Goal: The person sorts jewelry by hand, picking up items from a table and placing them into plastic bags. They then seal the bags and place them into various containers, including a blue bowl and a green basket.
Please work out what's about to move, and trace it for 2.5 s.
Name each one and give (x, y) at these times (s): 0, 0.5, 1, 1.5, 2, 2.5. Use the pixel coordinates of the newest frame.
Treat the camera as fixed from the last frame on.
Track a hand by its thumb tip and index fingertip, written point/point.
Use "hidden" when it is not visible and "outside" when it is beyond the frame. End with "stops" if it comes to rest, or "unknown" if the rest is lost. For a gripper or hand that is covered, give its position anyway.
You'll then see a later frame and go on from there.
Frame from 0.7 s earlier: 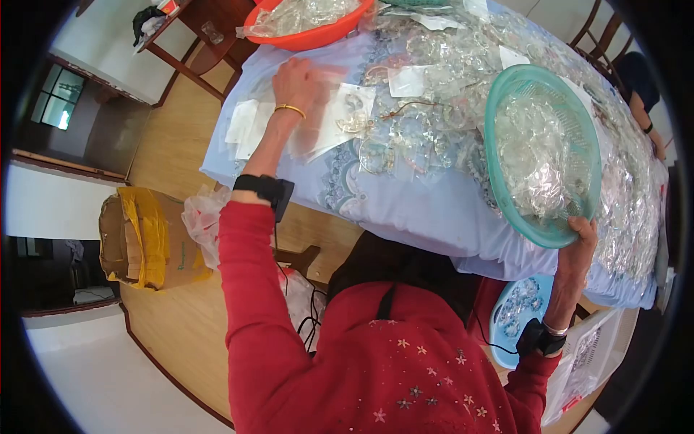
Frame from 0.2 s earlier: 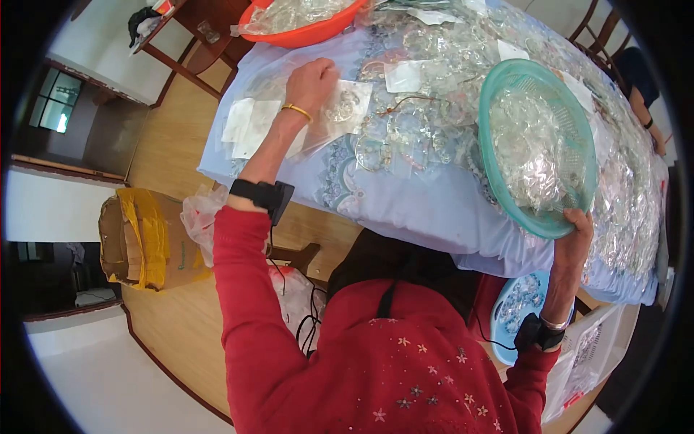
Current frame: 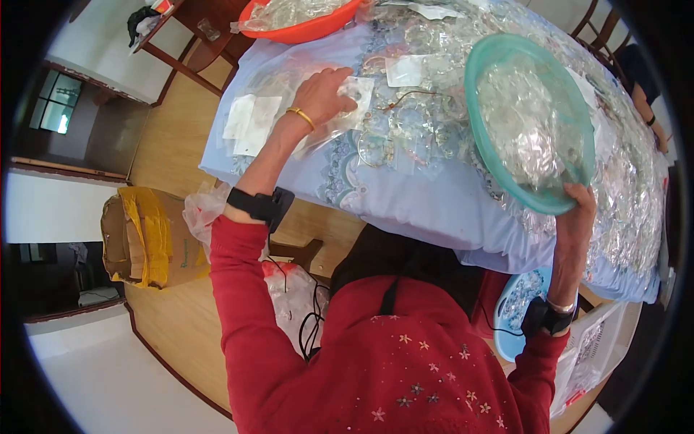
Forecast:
green plastic basket of bagged jewelry: (529, 123) (529, 130) (546, 140) (461, 84) (275, 112) (284, 97)
clear plastic bag with white card and bangle: (340, 111) (328, 107) (419, 92) (418, 147) (446, 118) (419, 135)
left hand: (347, 94)/(346, 72) (345, 68)/(347, 56) (402, 28)/(405, 9) (389, 116)/(391, 108) (433, 123)/(423, 91) (425, 115)/(419, 86)
right hand: (571, 187)/(567, 162) (570, 192)/(565, 166) (580, 205)/(577, 178) (545, 130)/(533, 112) (328, 102)/(330, 94) (404, 77)/(409, 62)

